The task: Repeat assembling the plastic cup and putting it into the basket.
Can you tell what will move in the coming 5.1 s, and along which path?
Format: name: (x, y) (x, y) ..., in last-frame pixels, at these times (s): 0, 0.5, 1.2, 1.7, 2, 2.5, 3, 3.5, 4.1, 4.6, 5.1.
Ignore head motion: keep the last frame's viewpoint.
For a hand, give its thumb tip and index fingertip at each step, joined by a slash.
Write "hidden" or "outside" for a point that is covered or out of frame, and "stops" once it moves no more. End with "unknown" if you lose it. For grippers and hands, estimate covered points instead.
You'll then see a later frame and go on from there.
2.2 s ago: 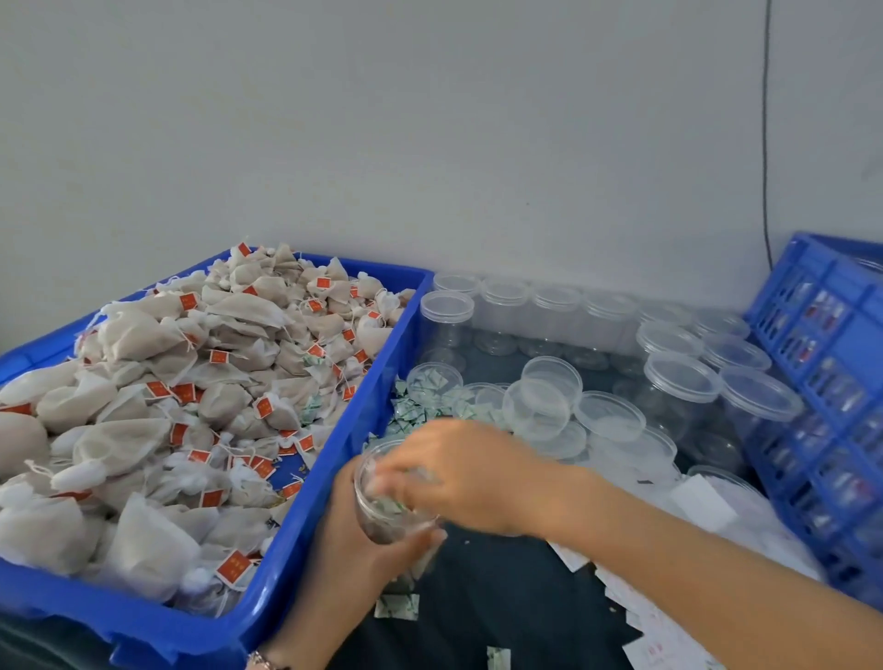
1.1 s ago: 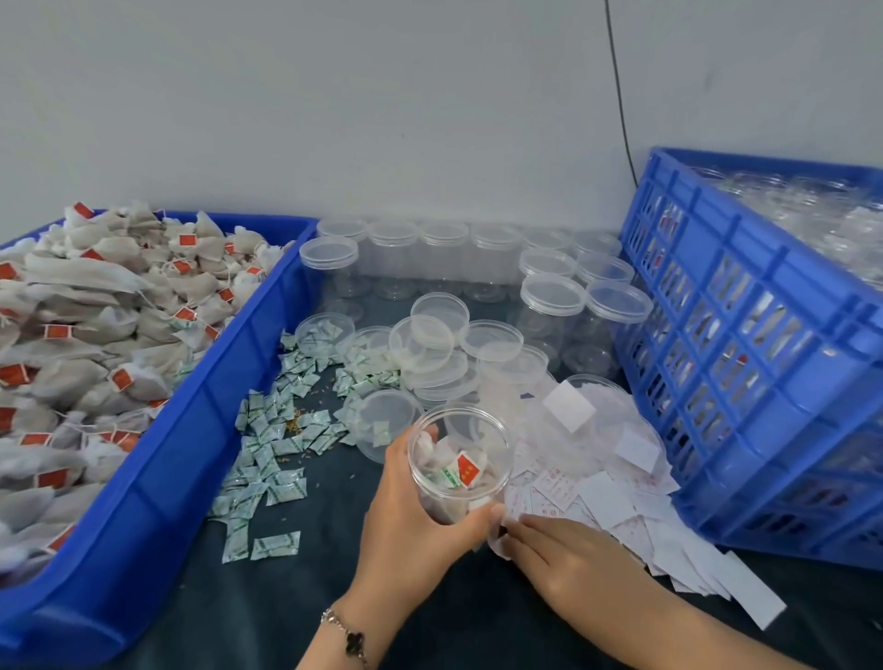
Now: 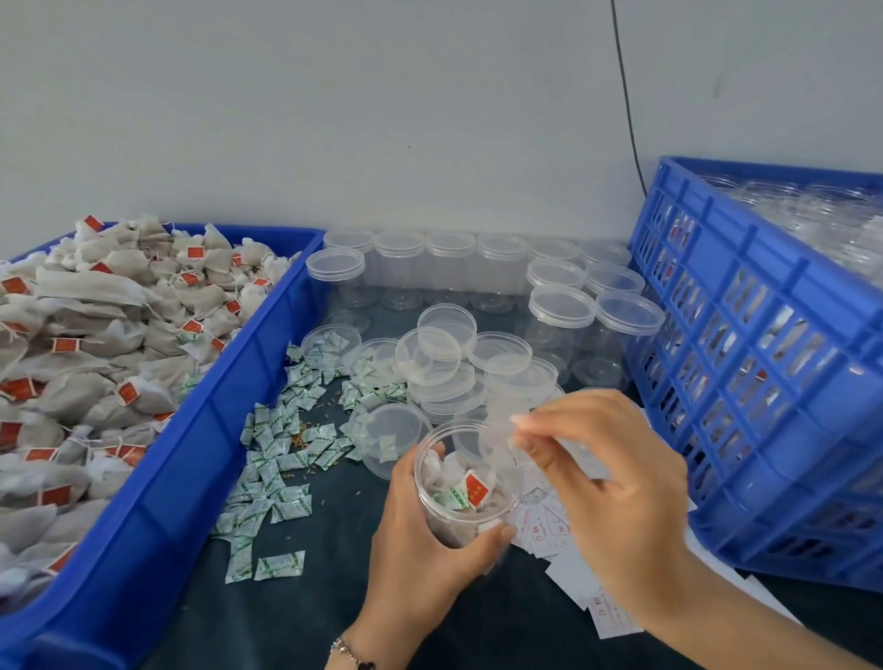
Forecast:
clear plastic cup: (466, 488) (457, 489) outside outside outside outside outside outside hidden hidden hidden
white paper label with red print: (502, 437) (449, 494) outside hidden hidden hidden hidden hidden hidden hidden hidden
left hand: (515, 538)/(448, 441) (512, 535)/(455, 442) outside outside outside outside outside outside outside (645, 114)/(659, 121) (371, 297)/(367, 306)
right hand: (513, 429)/(500, 425) (467, 497)/(439, 447) outside outside outside outside outside/(881, 329) outside outside (696, 147)/(689, 153) (456, 288)/(455, 294)

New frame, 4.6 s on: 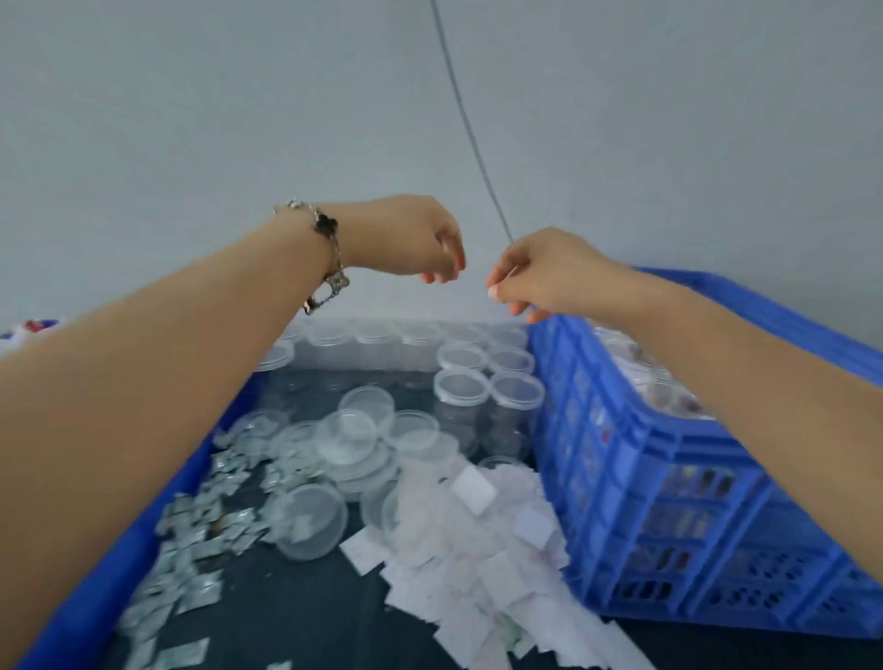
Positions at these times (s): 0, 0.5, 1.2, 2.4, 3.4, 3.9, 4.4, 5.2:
clear plastic cup: (275, 381) (275, 381) (268, 379) (276, 366) hidden hidden (306, 580) (305, 589)
translucent round lid: (273, 355) (273, 355) (263, 354) (270, 338) (296, 523) (288, 539) (292, 547) (284, 552)
left hand: (454, 271)/(468, 273) (288, 389)/(285, 397) (283, 381)/(229, 364) (296, 359)/(249, 342) unknown
right hand: (496, 289)/(489, 294) (365, 377)/(366, 381) (293, 382)/(308, 347) (295, 360)/(285, 337) (240, 557)/(310, 486) (256, 591)/(290, 506) (244, 565)/(251, 489) (270, 586)/(266, 527)

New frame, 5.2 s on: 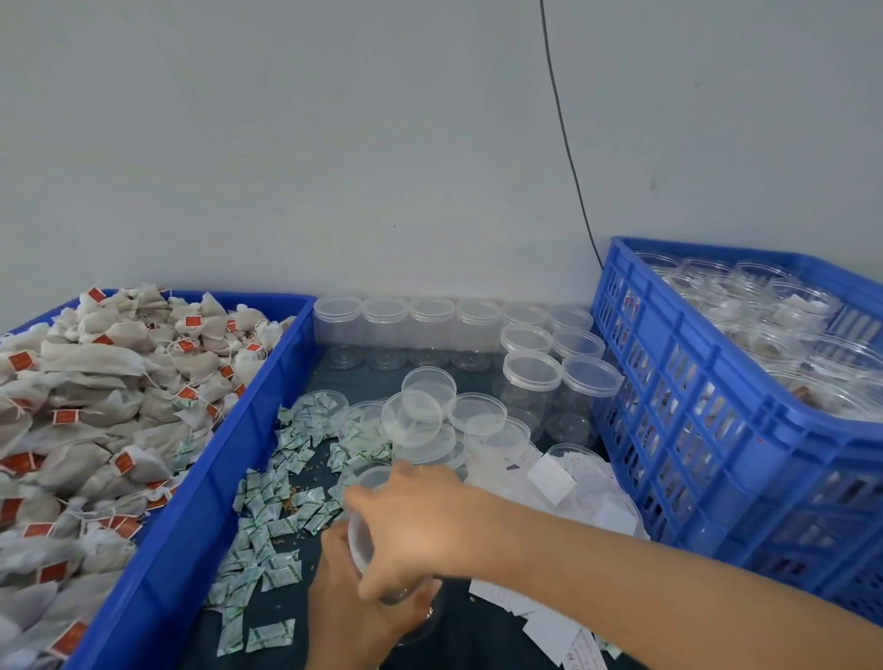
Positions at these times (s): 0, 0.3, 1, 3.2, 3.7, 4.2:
clear plastic cup: (395, 573) (396, 569) (402, 561) (286, 506) (278, 505) (270, 504)
translucent round lid: (386, 539) (387, 537) (459, 413) hidden (457, 411) (457, 411)
white tea bag with red tag: hidden hidden hidden (75, 448) (77, 468) (202, 432)
left hand: (432, 594)/(373, 518) (447, 559)/(370, 512) (440, 595)/(379, 526) (319, 526)/(250, 481) unknown
right hand: (376, 573)/(363, 512) (365, 579)/(350, 487) (440, 448)/(453, 395) (93, 454)/(97, 454) (82, 464)/(95, 458) (221, 423)/(183, 415)

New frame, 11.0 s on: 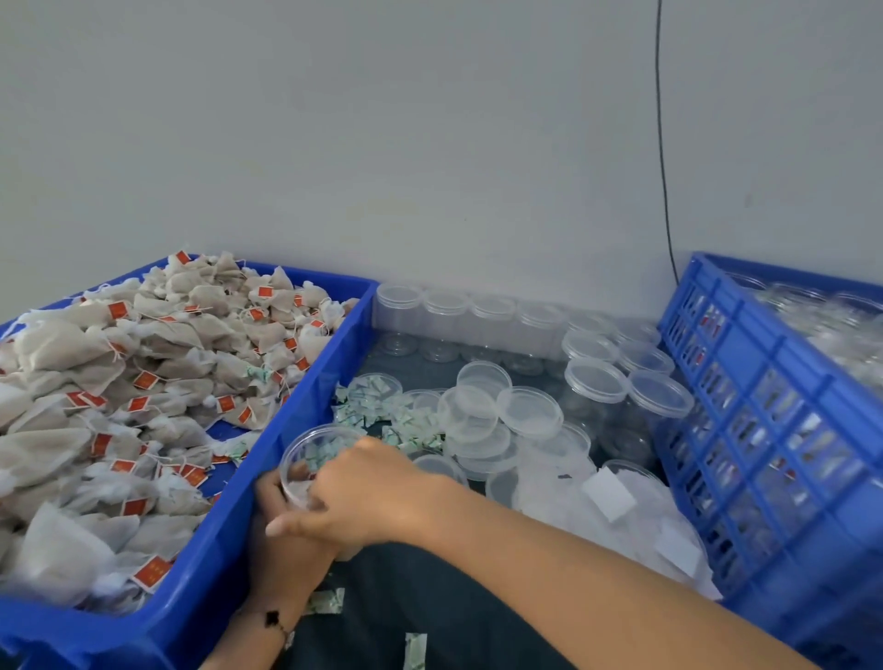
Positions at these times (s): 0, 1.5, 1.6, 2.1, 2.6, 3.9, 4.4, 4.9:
clear plastic cup: (326, 483) (347, 483) (356, 478) (443, 491) (552, 537) (547, 541) stops
small green sachet: hidden (384, 382) (393, 371) (445, 473) (553, 558) (550, 565) stops
white paper label with red print: hidden hidden hidden hidden hidden (578, 568) (576, 581) (585, 585)
left hand: (342, 510)/(300, 470) (386, 518)/(318, 451) (394, 513)/(325, 447) (487, 531)/(415, 446) (600, 606)/(527, 498) (592, 605)/(524, 511) (588, 601)/(517, 506) (588, 602)/(517, 506)
right hand: (270, 504)/(347, 521) (392, 382)/(388, 389) (397, 375)/(392, 377) (455, 458)/(450, 456) (599, 508)/(597, 488) (590, 612)/(577, 589) (586, 643)/(577, 605) (595, 639)/(590, 605)

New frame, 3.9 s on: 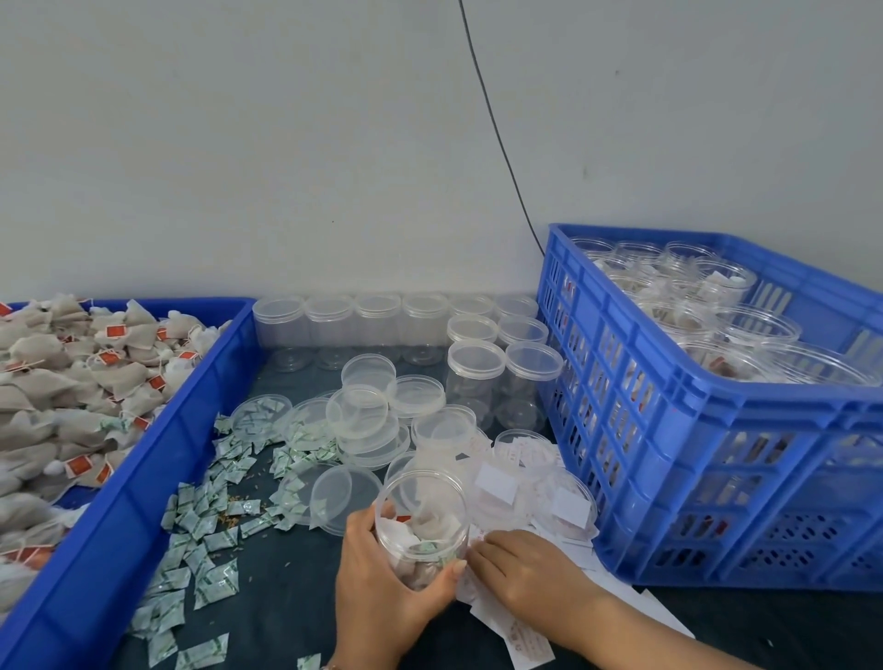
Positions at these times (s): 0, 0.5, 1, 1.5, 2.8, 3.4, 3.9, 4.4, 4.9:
clear plastic cup: (421, 528) (420, 527) (418, 528) (419, 528) (431, 520) (792, 281) outside (776, 303) (758, 320)
small green sachet: (425, 550) (425, 549) (423, 548) (423, 549) hidden (830, 293) outside hidden hidden
white paper label with red print: (473, 541) (473, 555) (476, 557) (477, 562) (440, 521) (788, 211) hidden hidden hidden
left hand: (464, 577)/(399, 504) (462, 575)/(393, 501) (461, 575)/(393, 501) (461, 575)/(392, 501) (481, 561)/(401, 475) outside/(764, 119) outside (812, 308)/(763, 275) (790, 326)/(743, 291)
right hand: (489, 580)/(473, 562) (489, 610)/(474, 578) (489, 604)/(481, 575) (503, 626)/(492, 596) (466, 493)/(448, 489) outside outside (814, 278)/(808, 283) (796, 296)/(788, 301)

